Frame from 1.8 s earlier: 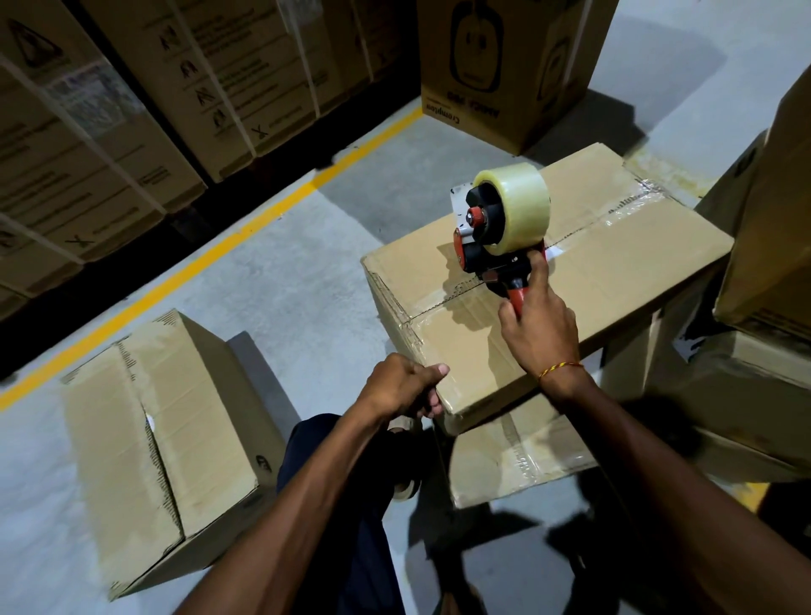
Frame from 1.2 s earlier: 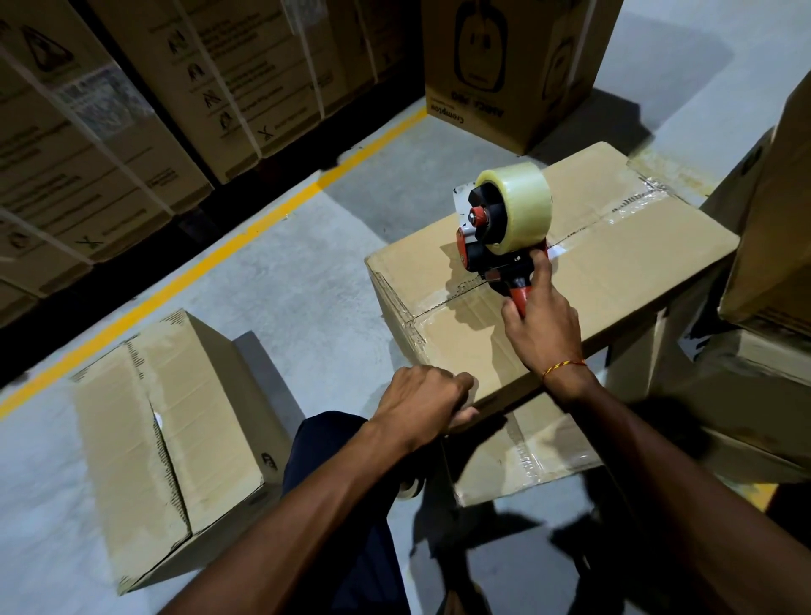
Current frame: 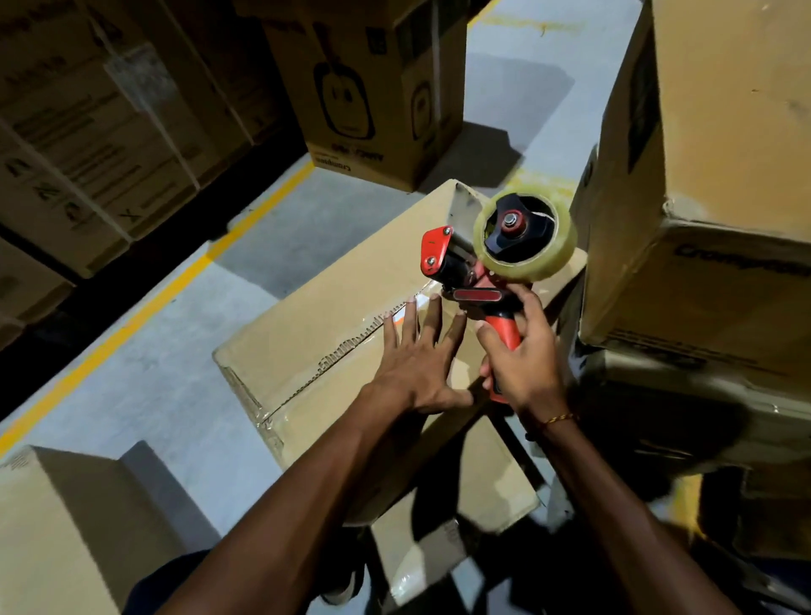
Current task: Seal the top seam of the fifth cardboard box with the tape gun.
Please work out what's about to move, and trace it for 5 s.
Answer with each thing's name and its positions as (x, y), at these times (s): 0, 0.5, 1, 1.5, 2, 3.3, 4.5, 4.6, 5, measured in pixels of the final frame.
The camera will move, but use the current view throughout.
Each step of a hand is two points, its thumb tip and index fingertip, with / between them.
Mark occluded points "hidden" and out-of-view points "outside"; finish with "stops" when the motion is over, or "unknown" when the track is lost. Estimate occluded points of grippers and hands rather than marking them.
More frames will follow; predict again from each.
red and black tape gun: (497, 260) (491, 259) (535, 255) (536, 262) (485, 298) (498, 366) (446, 472) (450, 468) (445, 496)
long cardboard box with white and orange sticker: (399, 336) (360, 332) (360, 329) (336, 330) (334, 357) (362, 376) (429, 380) (428, 384) (420, 423)
left hand: (477, 395)/(461, 309) (376, 402)/(370, 331) (523, 337)/(492, 285) (503, 397)/(469, 313) (452, 447)/(427, 411) (319, 458)/(282, 413) (308, 454)/(295, 427) (309, 458)/(295, 436) (335, 463)/(378, 475)
right hand: (481, 323)/(505, 278) (483, 325)/(505, 280) (522, 315)/(549, 271) (526, 328)/(553, 283) (480, 369)/(510, 317) (497, 444)/(525, 389) (481, 570)/(482, 501) (483, 566)/(488, 493) (475, 601)/(488, 525)

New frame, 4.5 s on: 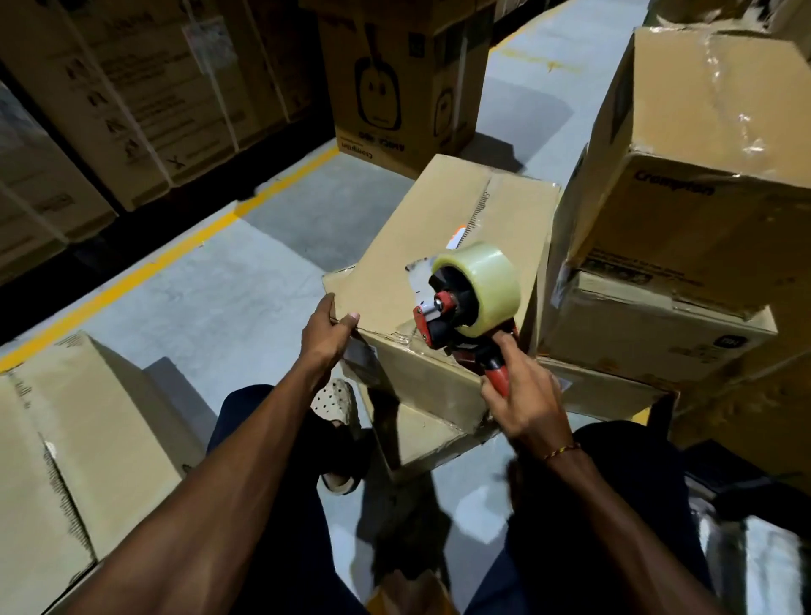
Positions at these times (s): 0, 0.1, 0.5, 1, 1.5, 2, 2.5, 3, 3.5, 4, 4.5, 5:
red and black tape gun: (466, 314) (469, 311) (472, 303) (449, 280) (447, 275) (439, 268) (412, 275) (390, 287) (410, 293) (403, 302) (401, 309) (397, 314)
left hand: (359, 313)/(345, 302) (362, 311)/(346, 306) (396, 289)/(421, 308) (400, 282)/(415, 298) (402, 322)/(405, 309) (392, 298)/(395, 293) (364, 284)/(355, 289) (328, 300)/(328, 306) (317, 305)/(325, 319) (320, 302)/(325, 316) (318, 307)/(320, 321) (326, 311)/(331, 316)
right hand: (484, 380)/(489, 334) (486, 376)/(494, 329) (485, 369)/(498, 322) (474, 348)/(483, 295) (482, 341)/(487, 279) (488, 335)/(483, 269) (472, 320)/(447, 255) (450, 319)/(419, 268) (454, 333)/(441, 286) (449, 341)/(435, 293) (451, 349)/(430, 300) (447, 350)/(426, 300)

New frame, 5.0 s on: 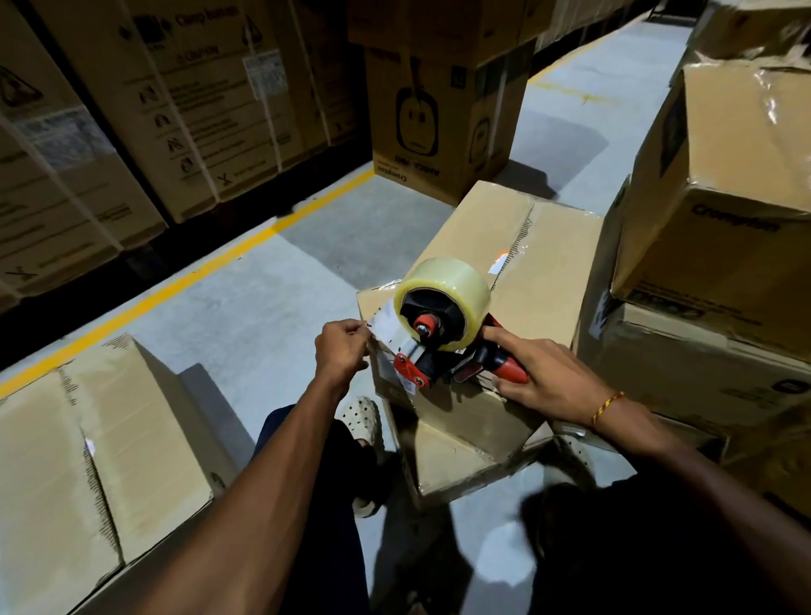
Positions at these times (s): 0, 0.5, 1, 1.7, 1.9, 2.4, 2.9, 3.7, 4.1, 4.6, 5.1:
red and black tape gun: (441, 336) (425, 330) (399, 304) (441, 321) (438, 322) (421, 303) (458, 327) (460, 324) (459, 325) (462, 329) (476, 341)
left hand: (367, 328)/(371, 334) (370, 329)/(375, 328) (348, 295)/(363, 302) (397, 338)/(402, 332) (402, 326)/(395, 326) (374, 311)/(385, 308) (403, 308)/(392, 322) (397, 318)/(398, 318) (400, 330)/(395, 329) (408, 332)/(394, 326) (432, 346)/(440, 341)
right hand: (491, 376)/(472, 324) (481, 364)/(456, 316) (444, 336)/(425, 293) (486, 355)/(466, 310) (485, 356)/(465, 310) (468, 336)/(447, 292) (500, 364)/(481, 317) (502, 365)/(484, 318) (501, 365)/(482, 318) (505, 366)/(485, 319) (519, 382)/(500, 333)

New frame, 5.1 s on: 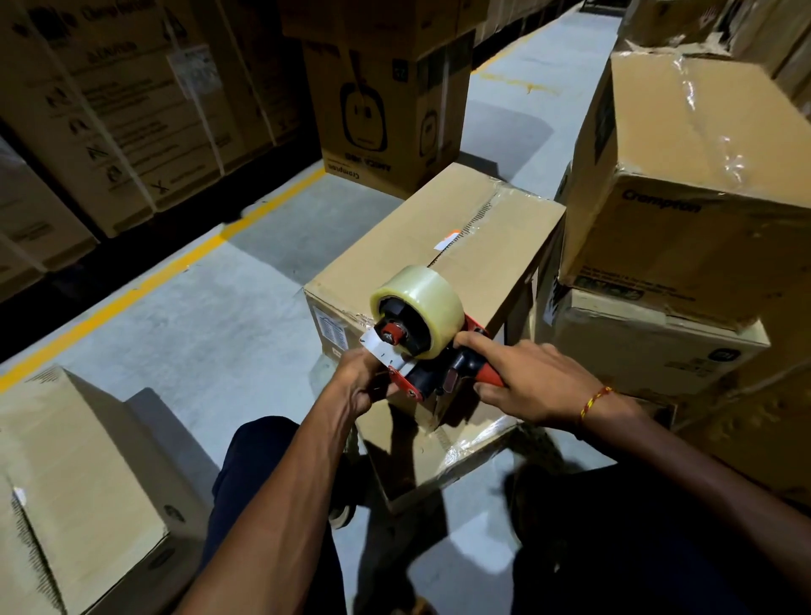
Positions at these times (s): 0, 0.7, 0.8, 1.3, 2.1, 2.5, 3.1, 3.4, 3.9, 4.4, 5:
red and black tape gun: (424, 342) (442, 349) (443, 347) (452, 356) (437, 352) (433, 331) (442, 349) (443, 350) (447, 349) (514, 339) (494, 311)
left hand: (387, 349)/(394, 343) (392, 356)/(391, 346) (391, 359)/(390, 345) (390, 354)/(390, 356) (388, 337)/(386, 344) (386, 324)/(379, 331) (391, 324)/(374, 340) (377, 283)/(372, 315) (442, 264)/(431, 298) (413, 367)/(416, 345) (387, 366)/(401, 355)
right hand: (470, 381)/(448, 333) (483, 397)/(466, 342) (486, 394)/(469, 340) (520, 401)/(480, 353) (496, 390)/(467, 340) (477, 373)/(456, 327) (491, 386)/(471, 340) (488, 387)/(468, 340) (486, 389)/(471, 349) (552, 383)/(536, 348) (514, 353)/(508, 314)

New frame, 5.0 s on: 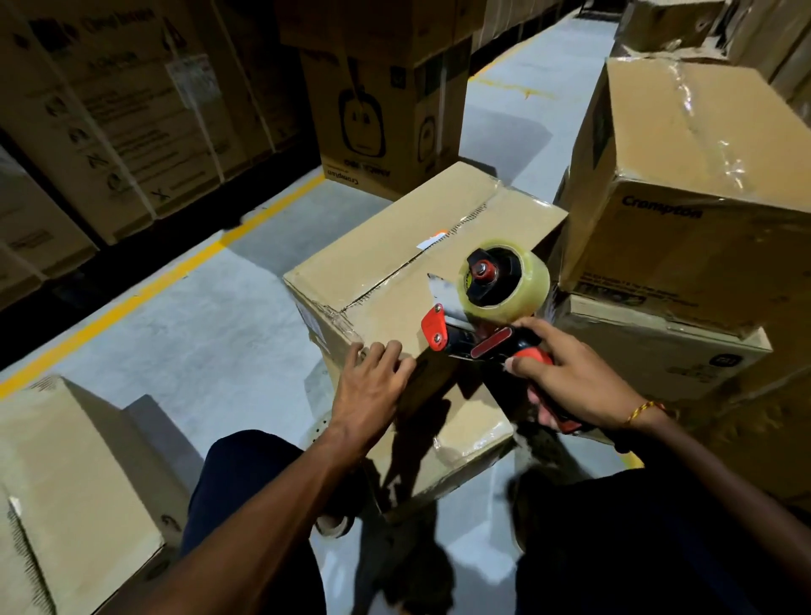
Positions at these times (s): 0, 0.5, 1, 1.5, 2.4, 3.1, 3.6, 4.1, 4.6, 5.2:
red and black tape gun: (490, 317) (439, 254) (427, 252) (418, 260) stops
left hand: (384, 373)/(398, 362) (416, 358)/(403, 358) (434, 351)/(404, 351) (358, 355)/(368, 367) (375, 375)/(362, 379) (334, 324)/(315, 331) (328, 327)/(319, 314) (330, 305)/(308, 297) (313, 267)/(297, 272) (300, 268)/(295, 289)
right hand: (511, 360)/(505, 321) (447, 287)/(448, 264) (421, 268)/(422, 266) (409, 345)/(408, 340) (394, 377)/(396, 357) (367, 337)/(377, 342) (352, 335)/(370, 334) (354, 340)/(374, 336) (350, 345)/(373, 333) (362, 363)/(359, 325)

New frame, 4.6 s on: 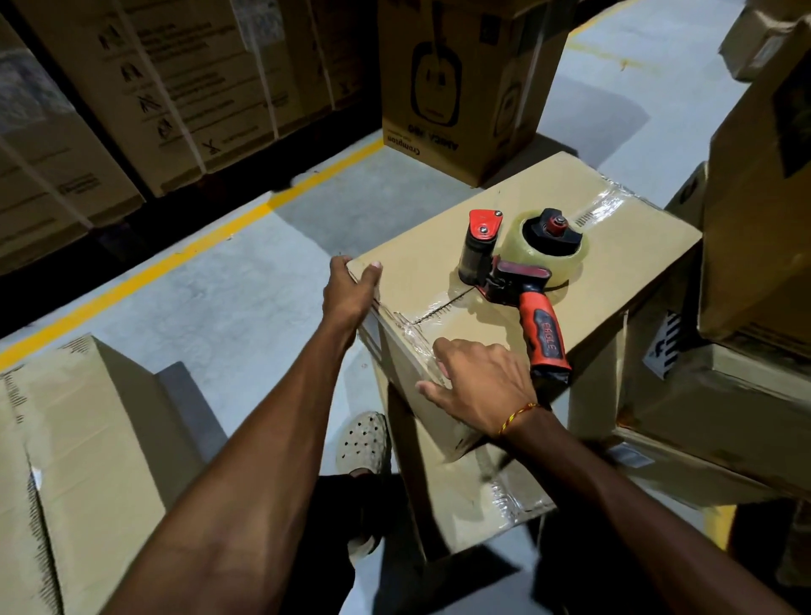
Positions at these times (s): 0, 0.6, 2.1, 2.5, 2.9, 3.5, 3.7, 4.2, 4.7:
long cardboard box with white and orange sticker: (522, 288) (516, 291) (488, 332) (479, 336) (474, 331) (474, 331) (474, 331) (476, 333) (474, 338)
left hand: (376, 261)/(356, 264) (361, 262)/(350, 284) (408, 383)/(409, 356) (419, 265)/(420, 246) (483, 194)/(482, 177) (474, 171)/(460, 167) (454, 189)/(442, 172) (418, 283)/(400, 282) (437, 264)/(415, 283)
right hand: (416, 375)/(447, 362) (428, 397)/(428, 347) (549, 413)/(542, 397) (583, 253)/(572, 247) (517, 194)/(512, 186) (524, 186)/(527, 175) (529, 209)/(532, 195) (566, 327)/(600, 284) (557, 310)/(577, 295)

